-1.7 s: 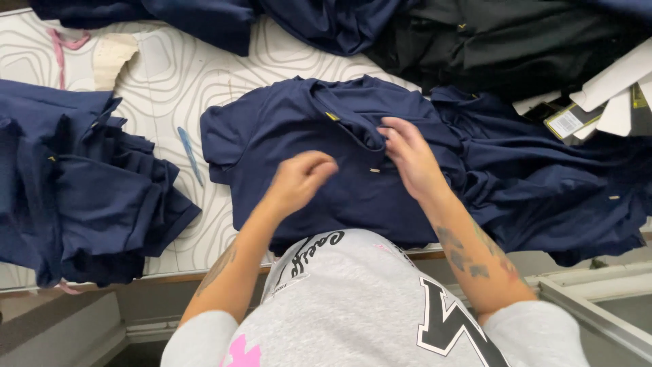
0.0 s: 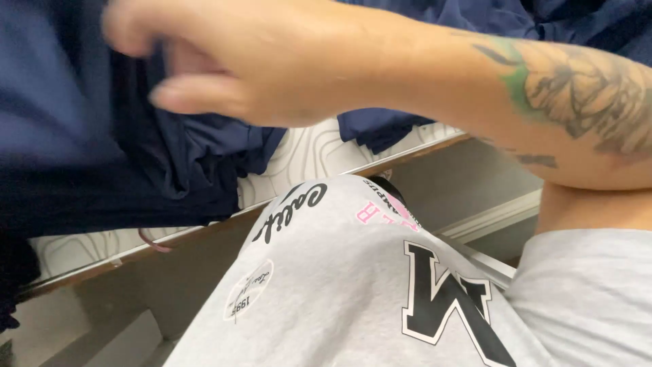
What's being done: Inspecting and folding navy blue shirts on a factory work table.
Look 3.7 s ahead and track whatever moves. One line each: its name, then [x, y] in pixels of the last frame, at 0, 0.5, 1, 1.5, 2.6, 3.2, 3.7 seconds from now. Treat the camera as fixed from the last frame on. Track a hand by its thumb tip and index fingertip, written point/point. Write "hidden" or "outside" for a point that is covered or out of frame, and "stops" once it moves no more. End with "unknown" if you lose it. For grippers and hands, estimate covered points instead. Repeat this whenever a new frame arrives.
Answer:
navy blue T-shirt: [56, 92] [111, 100] [111, 100] [111, 100] hidden hidden hidden
navy blue T-shirt: hidden [411, 61] outside [437, 54] [416, 69] [425, 59] [437, 46]
right hand: [184, 87]/[169, 55] [502, 72]/[521, 72] unknown

